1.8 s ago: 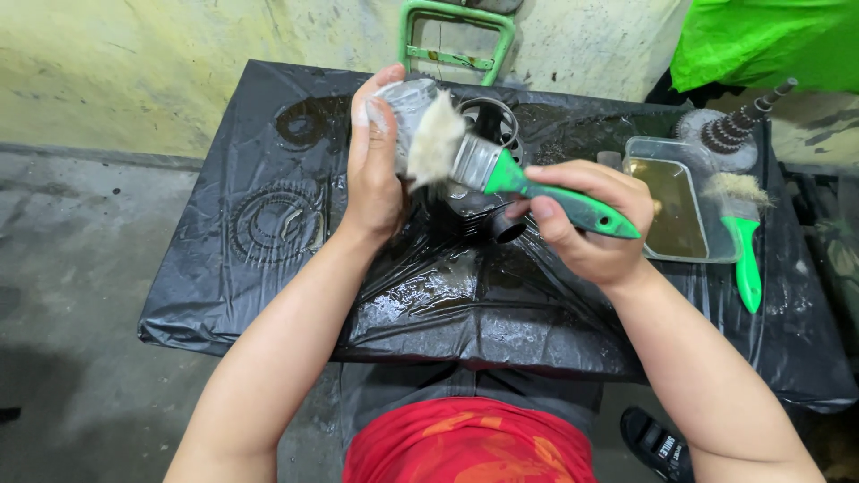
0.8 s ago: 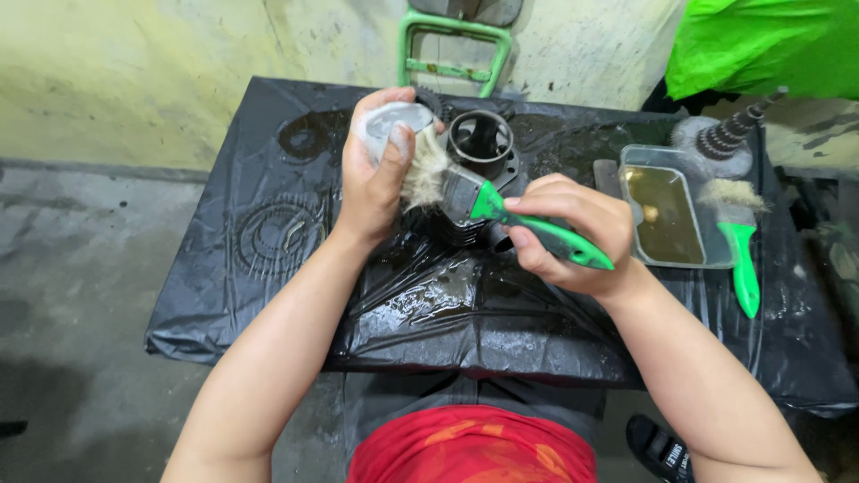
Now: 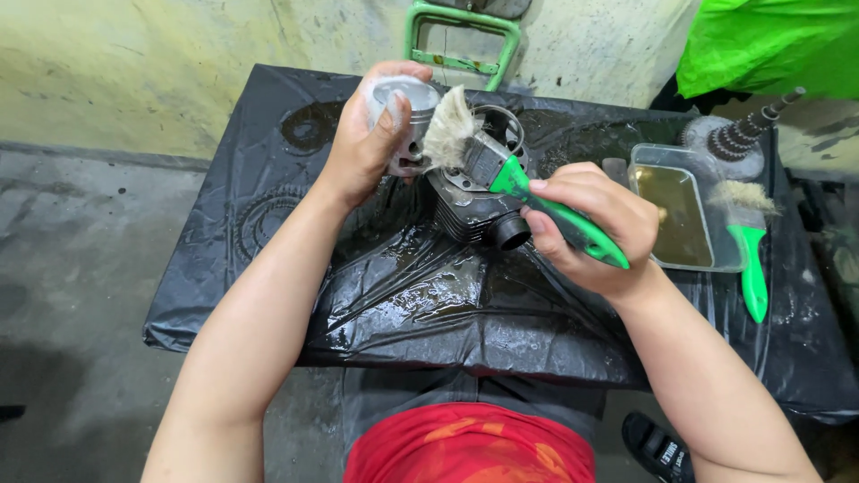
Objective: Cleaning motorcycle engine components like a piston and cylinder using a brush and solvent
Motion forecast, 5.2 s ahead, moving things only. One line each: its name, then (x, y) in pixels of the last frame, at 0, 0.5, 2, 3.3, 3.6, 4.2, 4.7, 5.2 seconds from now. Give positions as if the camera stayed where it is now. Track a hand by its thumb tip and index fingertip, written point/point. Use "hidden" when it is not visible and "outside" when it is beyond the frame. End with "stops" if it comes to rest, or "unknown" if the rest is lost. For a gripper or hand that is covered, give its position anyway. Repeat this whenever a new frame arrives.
green and grey handled paintbrush: (515, 182) (514, 171) (489, 206) (492, 211) (489, 216) (482, 220) (487, 205) (487, 210)
left hand: (403, 99)/(423, 77) (394, 120)/(439, 96) (375, 101)/(432, 89) (362, 92)/(430, 87) (355, 88)/(425, 84) (360, 86)/(422, 80) (353, 84)/(422, 80) (362, 94)/(423, 83)
right hand: (532, 214)/(538, 188) (527, 207)/(538, 180) (501, 242)/(505, 218) (508, 245)/(509, 225) (502, 248)/(502, 230) (494, 249)/(493, 232) (499, 239)/(500, 214) (502, 241)/(499, 224)

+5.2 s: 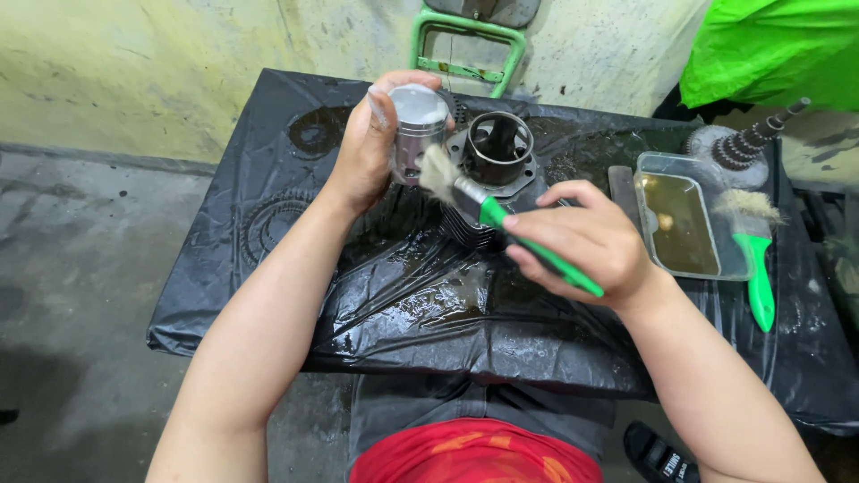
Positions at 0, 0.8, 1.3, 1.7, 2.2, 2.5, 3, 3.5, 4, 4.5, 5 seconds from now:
silver metal piston: (417, 130) (440, 141) (400, 125) (390, 155) (379, 174) (369, 172) (365, 173) stops
green and grey handled paintbrush: (498, 216) (514, 214) (550, 179) (549, 180) (545, 186) (541, 188) (597, 167) (629, 166) (601, 178) (611, 169) (619, 181)
left hand: (377, 98)/(435, 89) (470, 166)/(464, 107) (440, 160)/(423, 99) (413, 196)/(412, 137) (390, 224)/(398, 160) (389, 224)/(391, 160) (464, 224)/(479, 113) (503, 187)/(499, 102) (500, 189)/(495, 129) (489, 170)/(485, 122) (475, 154)/(479, 155)
right hand: (513, 247)/(511, 230) (527, 258)/(530, 217) (551, 230)/(568, 187) (550, 232)/(568, 190) (546, 239)/(561, 197) (542, 241)/(556, 200) (604, 220)/(612, 185) (647, 201)/(645, 175) (607, 214)/(613, 189) (614, 212)/(624, 181) (667, 213)/(658, 185)

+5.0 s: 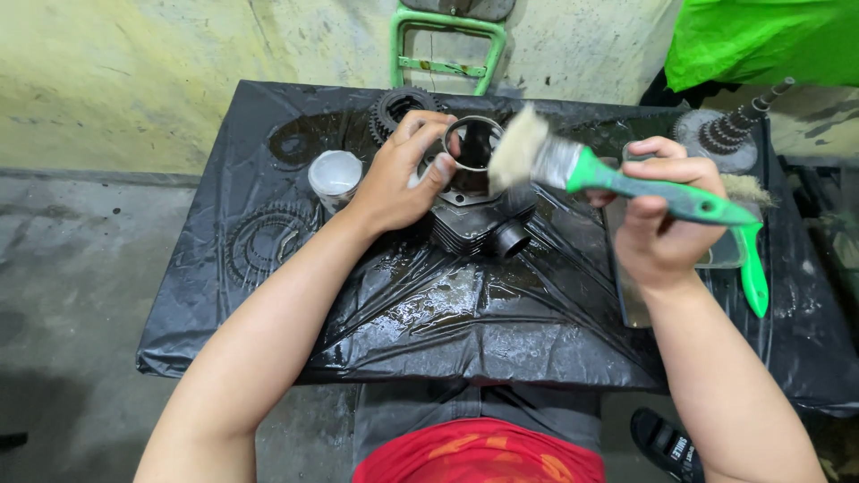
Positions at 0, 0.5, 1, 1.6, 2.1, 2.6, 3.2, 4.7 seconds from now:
green and grey handled paintbrush: (597, 173) (554, 224) (537, 240) (572, 210) (575, 199) (563, 227) (561, 224) (570, 224)
left hand: (450, 154)/(457, 153) (456, 155)/(457, 149) (456, 156)/(457, 151) (457, 159)/(460, 153) (456, 157)/(461, 148) (456, 158)/(462, 144) (456, 158)/(464, 141) (459, 241)/(465, 127)
right hand: (645, 204)/(638, 174) (550, 250)/(571, 229) (537, 259)/(554, 259) (586, 205)/(592, 215) (578, 211)/(592, 211) (567, 268)/(570, 237) (563, 237)/(579, 241) (576, 226)/(586, 233)

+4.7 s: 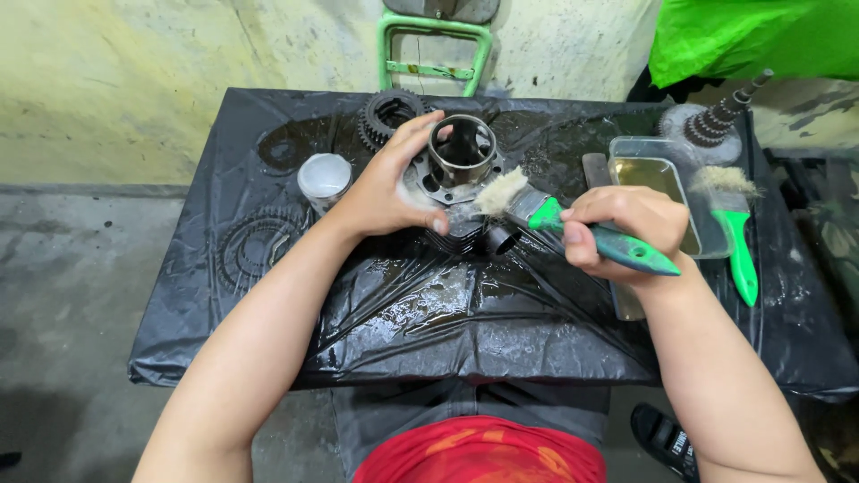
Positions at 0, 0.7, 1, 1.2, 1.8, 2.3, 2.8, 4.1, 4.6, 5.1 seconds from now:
green and grey handled paintbrush: (557, 219) (562, 204) (560, 206) (557, 207) (569, 187) (547, 216) (568, 198) (562, 209) (556, 213) (566, 211)
right hand: (563, 220)/(573, 227) (574, 197)/(584, 214) (563, 211)/(579, 203) (550, 223)/(573, 209) (605, 182)/(596, 180) (571, 215)/(575, 210) (596, 192)/(600, 190) (574, 205)/(588, 213) (586, 210)/(591, 203) (599, 199)/(601, 197)

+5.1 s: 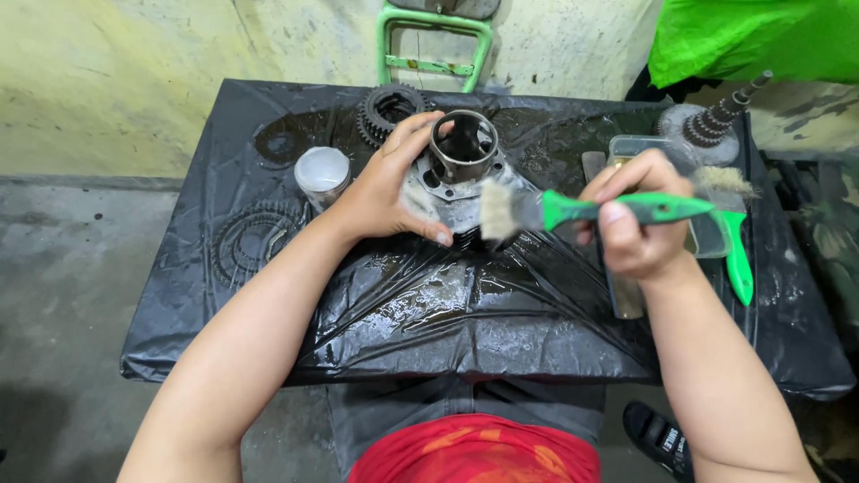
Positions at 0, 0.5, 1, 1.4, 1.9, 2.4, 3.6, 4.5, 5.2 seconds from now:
green and grey handled paintbrush: (570, 209) (593, 189) (583, 178) (572, 187) (575, 190) (547, 225) (562, 200) (551, 223) (569, 202)
right hand: (605, 198)/(606, 196) (632, 174)/(635, 177) (611, 168)/(624, 172) (595, 177)/(609, 184) (602, 175)/(609, 181) (559, 231)/(569, 229) (583, 217)/(590, 183) (561, 228)/(573, 222) (585, 194)/(598, 198)

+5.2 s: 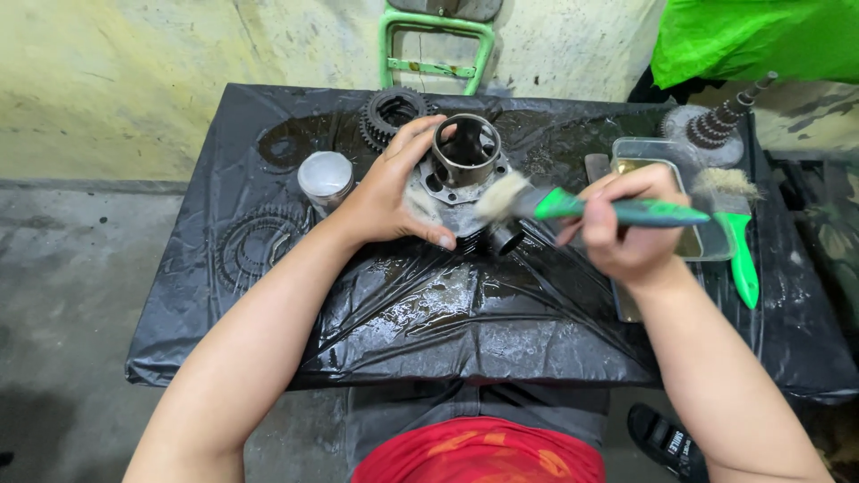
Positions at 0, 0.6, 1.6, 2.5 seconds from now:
green and grey handled paintbrush: (570, 205) (537, 239) (577, 202) (580, 198)
left hand: (453, 252)/(453, 130) (450, 251)/(422, 108) (443, 253)/(447, 142) (445, 251)/(447, 145)
right hand: (586, 198)/(599, 201) (543, 253)/(557, 242) (594, 193)/(604, 194) (602, 188)/(612, 197)

